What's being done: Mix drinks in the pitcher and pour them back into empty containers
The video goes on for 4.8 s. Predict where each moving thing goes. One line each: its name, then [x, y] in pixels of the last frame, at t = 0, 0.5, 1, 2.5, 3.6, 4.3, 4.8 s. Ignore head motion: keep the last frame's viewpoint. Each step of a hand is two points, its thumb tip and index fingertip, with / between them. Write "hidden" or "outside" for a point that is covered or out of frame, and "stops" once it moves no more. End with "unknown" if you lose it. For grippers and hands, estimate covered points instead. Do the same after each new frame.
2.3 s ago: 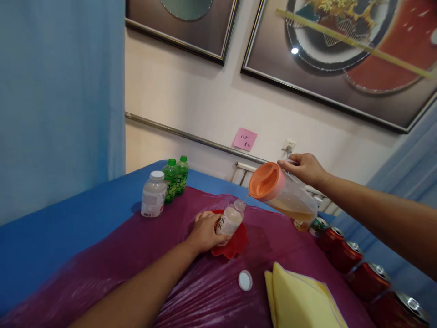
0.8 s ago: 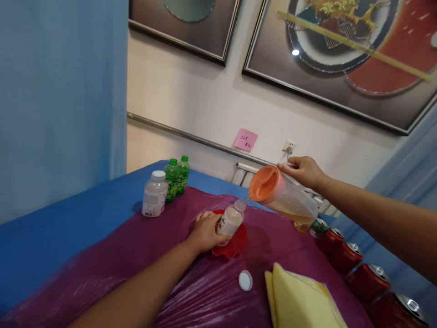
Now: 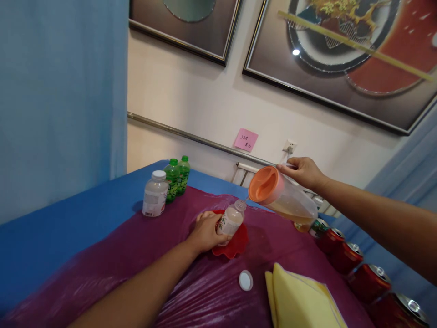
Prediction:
clear pitcher with orange lid: [284, 197] [284, 197] [283, 198] [285, 209] stops
white bottle cap: [246, 281] [246, 281] [246, 281] [246, 281] [251, 208] [251, 209] [250, 214]
left hand: [231, 239]/[226, 223] [230, 239]/[226, 223] [230, 239]/[226, 223] [229, 228]/[223, 214] [230, 234]/[227, 215] [232, 238]/[232, 217] [230, 239]/[234, 220]
right hand: [276, 166]/[295, 173] [277, 166]/[295, 172] [275, 169]/[293, 175] [310, 210]/[305, 214] [256, 206]/[261, 207] [257, 212]/[257, 203] [253, 218]/[255, 204]

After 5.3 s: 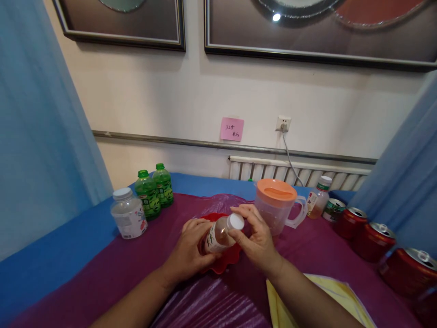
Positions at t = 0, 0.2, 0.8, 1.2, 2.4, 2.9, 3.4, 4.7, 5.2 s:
clear bottle with white label and dark lettering: [220, 235] [221, 237] [219, 235] [218, 233] [218, 230] [222, 234] [304, 220] [329, 216] [329, 216]
white bottle cap: [236, 221] [237, 224] [234, 220] [233, 221] [225, 211] [230, 198] [328, 183] [339, 199] [339, 199]
clear bottle with colorful patterned white label: [128, 215] [128, 215] [128, 215] [128, 215] [128, 215] [128, 215] [128, 215] [128, 215] [119, 228]
white bottle cap: [122, 193] [122, 193] [122, 193] [122, 193] [122, 193] [122, 193] [122, 193] [122, 193] [114, 202]
left hand: [217, 255]/[220, 229] [220, 256]/[221, 230] [217, 253]/[218, 229] [217, 252]/[218, 229] [219, 250]/[215, 226] [204, 231]/[207, 213] [207, 225]/[207, 215] [208, 238]/[211, 228] unknown
right hand: [231, 230]/[232, 212] [228, 234]/[234, 217] [232, 230]/[236, 210] [232, 230]/[235, 211] [217, 247]/[232, 205] [219, 237]/[227, 220] [305, 221]/[311, 210] [304, 252]/[307, 239] [113, 215]/[112, 195]

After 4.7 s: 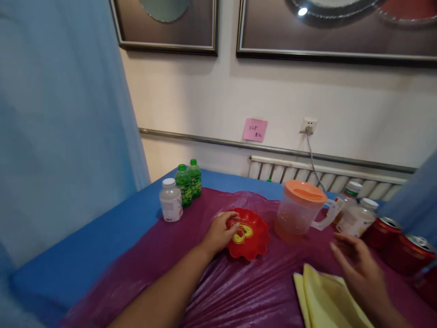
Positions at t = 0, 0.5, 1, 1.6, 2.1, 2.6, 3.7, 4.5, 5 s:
clear bottle with colorful patterned white label: [171, 201] [167, 207] [214, 190] [250, 219] [246, 217] [247, 217] [245, 217] [242, 210] [239, 210]
white bottle cap: [169, 183] [166, 186] [238, 195] [277, 223] [273, 218] [273, 219] [272, 221] [285, 217] [275, 276]
right hand: [332, 246]/[334, 235] [164, 196]/[162, 180] [227, 196]/[238, 190] [271, 222]/[277, 216] [273, 220]/[272, 213] [275, 221]/[273, 215] [270, 227]/[276, 207] [288, 219]/[286, 206] [279, 282]/[280, 277]

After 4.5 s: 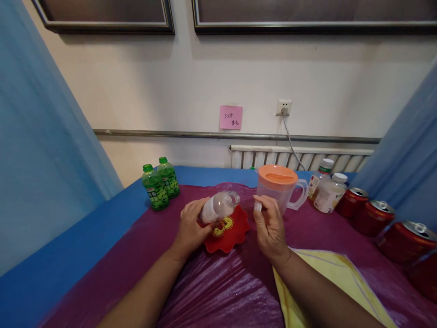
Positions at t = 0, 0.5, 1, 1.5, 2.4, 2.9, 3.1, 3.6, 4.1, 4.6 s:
clear pitcher with orange lid: [275, 189] [275, 189] [275, 189] [273, 195] [258, 176] stops
clear bottle with colorful patterned white label: [219, 207] [215, 207] [222, 213] [220, 211] [220, 214] stops
white bottle cap: [257, 209] [254, 266] [259, 268] stops
left hand: [216, 222]/[210, 201] [223, 224]/[216, 208] [224, 231]/[219, 209] [220, 231]/[215, 212] [223, 234]/[216, 217] [223, 236]/[217, 217] [223, 238]/[217, 218] [223, 239]/[217, 221] stops
right hand: [257, 211]/[254, 198] [255, 273]/[255, 268] [305, 191]/[308, 190] [293, 169]/[301, 184] [251, 141]/[275, 149] [243, 147]/[271, 147] [243, 146]/[270, 147] stops

